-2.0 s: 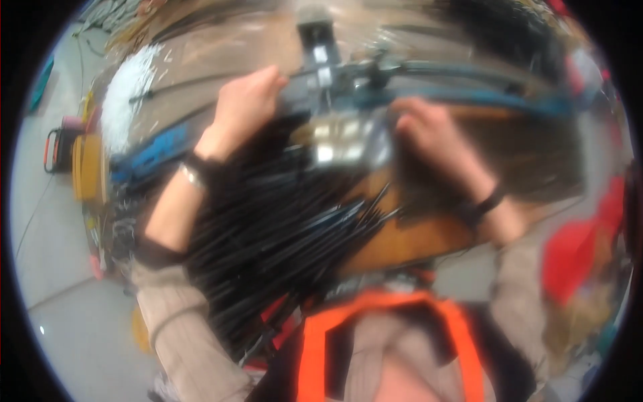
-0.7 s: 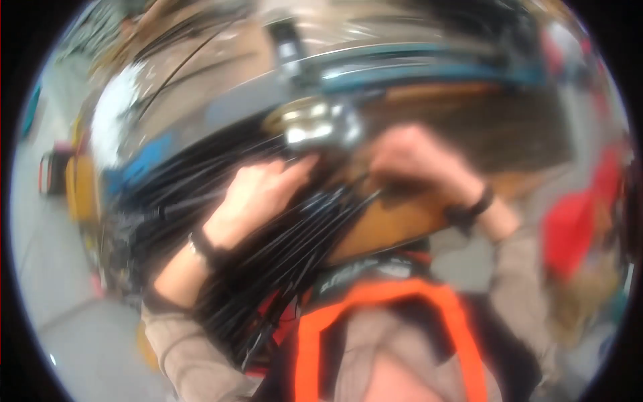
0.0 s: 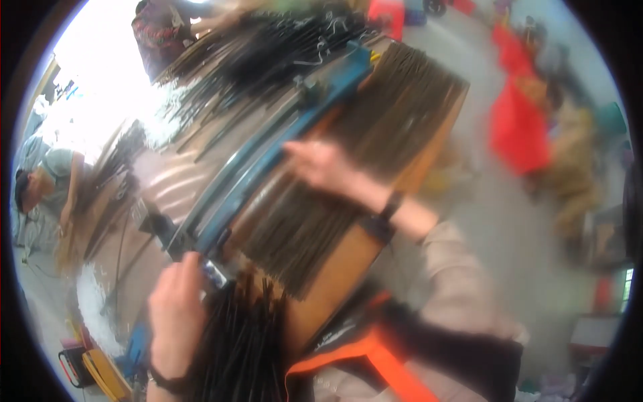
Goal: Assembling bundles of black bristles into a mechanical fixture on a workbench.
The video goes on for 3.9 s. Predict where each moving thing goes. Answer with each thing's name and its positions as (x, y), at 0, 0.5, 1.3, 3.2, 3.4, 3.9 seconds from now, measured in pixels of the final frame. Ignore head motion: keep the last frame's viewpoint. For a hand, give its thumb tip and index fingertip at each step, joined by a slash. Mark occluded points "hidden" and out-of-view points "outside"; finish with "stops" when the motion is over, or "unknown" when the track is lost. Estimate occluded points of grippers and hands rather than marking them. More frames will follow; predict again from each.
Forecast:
black shaft with end cap: (181, 286) (204, 229) (216, 224) (160, 313) (160, 310) (101, 337)
long thin dark spring: (276, 173) (318, 149) (340, 152) (250, 213) (243, 216) hidden
left hand: (202, 278)/(201, 255) (225, 222)/(225, 215) (237, 219)/(242, 198) (177, 317)/(174, 297) (174, 311)/(170, 290) (101, 328)/(97, 323)
right hand: (286, 185)/(274, 166) (312, 130)/(311, 121) (311, 138)/(308, 123) (246, 236)/(236, 226) (238, 229)/(227, 216) (208, 202)/(205, 195)

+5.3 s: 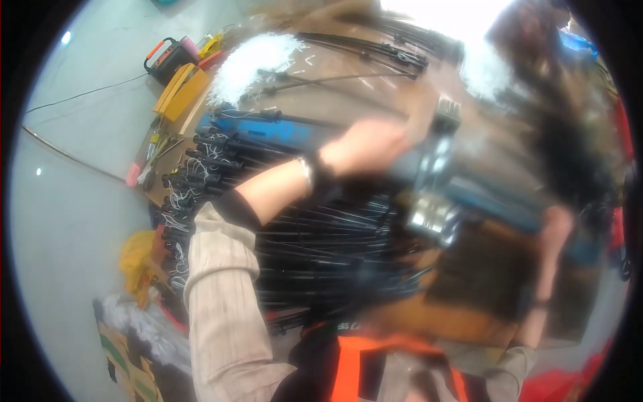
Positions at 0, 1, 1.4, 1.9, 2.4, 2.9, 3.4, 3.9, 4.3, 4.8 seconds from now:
black shaft with end cap: (347, 131) (336, 133) (342, 126) (322, 98) hidden hidden hidden hidden hidden (322, 102)
black shaft with end cap: hidden hidden hidden hidden (302, 237) (366, 250) (443, 243) (502, 211) (450, 157) (374, 147)
long thin dark spring: hidden hidden hidden hidden hidden (467, 291) (502, 283) (530, 281) (526, 245) (502, 222)
left hand: (405, 152)/(395, 148) (403, 145)/(394, 146) (404, 145)/(398, 147) (373, 138)/(372, 134) (343, 252)/(332, 247) (418, 276)/(410, 270) (463, 256)/(471, 253) (503, 226)/(527, 231) (494, 227)/(514, 224) (450, 185)/(474, 184)
right hand: (549, 214)/(550, 212) (484, 236)/(491, 226) (465, 224)/(468, 213) (441, 304)/(450, 295) (448, 280)/(451, 280) (443, 282)/(443, 273) (475, 275)/(496, 261) (544, 266)/(555, 258) (534, 256)/(551, 247) (518, 242)/(527, 228)

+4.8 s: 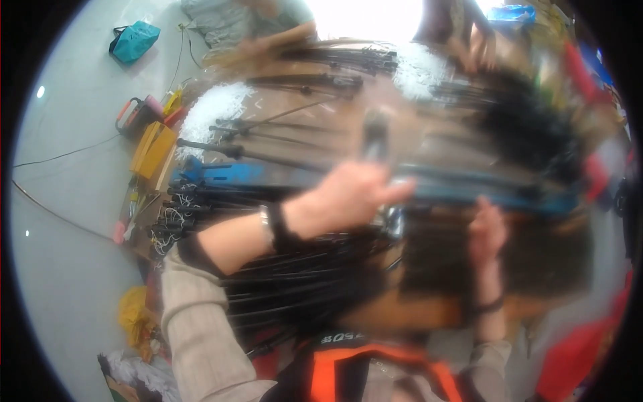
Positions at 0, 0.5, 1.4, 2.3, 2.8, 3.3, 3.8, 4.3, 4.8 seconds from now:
black shaft with end cap: (306, 168) (242, 137) (272, 160) (284, 153) (297, 162) (299, 160) (312, 163) (289, 157) hidden
left hand: (382, 183)/(404, 176) (254, 141)/(260, 118) (306, 154)/(316, 142) (338, 161)/(343, 156) (355, 163)/(345, 163) (349, 161)/(345, 163) (349, 161)/(347, 161) (310, 182)/(309, 173) (334, 259)/(327, 252)
right hand: (474, 217)/(479, 201) (372, 150)/(371, 143) (495, 180)/(496, 180) (507, 180)/(508, 180) (503, 181)/(505, 179) (450, 217)/(451, 207) (421, 218)/(424, 208) (418, 267)/(428, 260) (429, 246)/(432, 249)

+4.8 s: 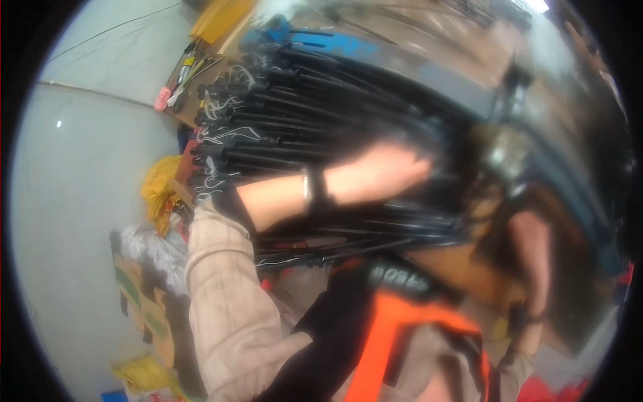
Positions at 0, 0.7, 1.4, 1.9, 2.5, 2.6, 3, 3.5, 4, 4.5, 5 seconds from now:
black shaft with end cap: (357, 153) (448, 196) (548, 166) (575, 197) (563, 203) (566, 194) (530, 111) (475, 99) (405, 5) (325, 23) (330, 31)
long thin dark spring: hidden (512, 249) (562, 243) (572, 271) (571, 287) (571, 274) (565, 232) (542, 202) hidden hidden hidden
left hand: (416, 184)/(412, 173) (470, 215)/(471, 209) (542, 181)/(560, 190) (560, 213)/(570, 218) (555, 213)/(563, 212) (555, 207)/(560, 206) (529, 130)/(550, 139) (491, 130)/(519, 138) (444, 24)/(446, 16) (339, 23)/(339, 11) (346, 32)/(348, 19)
right hand: (510, 217)/(510, 221) (496, 235)/(506, 214) (552, 244)/(569, 233) (582, 279)/(585, 280) (585, 278)/(590, 278) (580, 265)/(590, 265) (561, 250)/(569, 237) (534, 203)/(547, 190) (555, 195)/(560, 188) (493, 79)/(492, 75) (530, 121)/(533, 124)

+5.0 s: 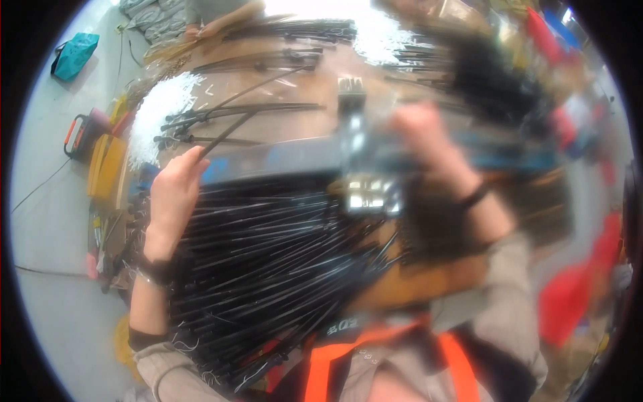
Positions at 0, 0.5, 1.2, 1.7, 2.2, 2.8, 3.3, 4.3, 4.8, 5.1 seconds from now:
black shaft with end cap: (191, 166) (263, 150) (274, 148) (281, 147) (246, 134) (220, 147) hidden hidden hidden hidden
black shaft with end cap: hidden hidden hidden hidden hidden (261, 242) (347, 241) (437, 167) (429, 166) (385, 150)
long thin dark spring: hidden hidden hidden hidden hidden hidden (449, 233) (508, 204) (501, 201) (483, 181)
left hand: (202, 162)/(199, 149) (323, 144)/(314, 141) (323, 138)/(316, 142) (325, 139)/(317, 143) (278, 138)/(277, 131) (323, 237)/(313, 234) (390, 242)/(380, 241) (449, 179)/(472, 171) (439, 183)/(459, 174) (397, 156)/(417, 144)
right hand: (391, 127)/(395, 127) (485, 139)/(487, 139) (447, 183)/(446, 171) (411, 189)/(409, 175) (405, 212)/(408, 201) (411, 216)/(412, 212) (421, 239)/(424, 227) (500, 190)/(508, 179) (496, 177)/(509, 168) (474, 187)/(487, 168)

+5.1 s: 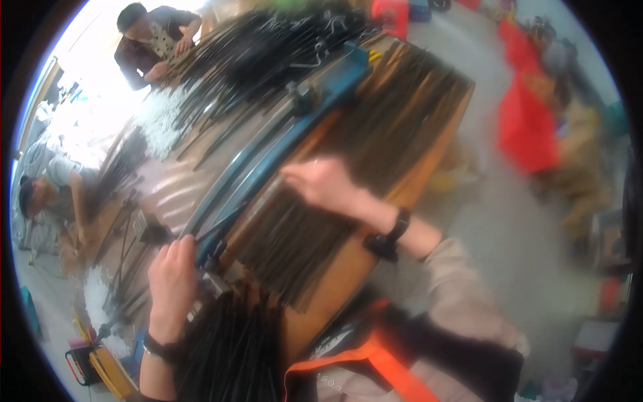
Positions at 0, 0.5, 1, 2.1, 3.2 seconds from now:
black shaft with end cap: (176, 263) (157, 301) (175, 302) (130, 357) (144, 302)
long thin dark spring: (281, 179) (239, 219) (243, 241) hidden hidden
left hand: (191, 252)/(193, 229) (173, 295)/(170, 276) (179, 307)/(178, 287) (131, 356)/(120, 344) (164, 271)/(161, 264)
right hand: (280, 193)/(272, 166) (242, 223)/(238, 211) (237, 249)/(230, 230) (155, 240)/(153, 234) (284, 113)/(281, 111)

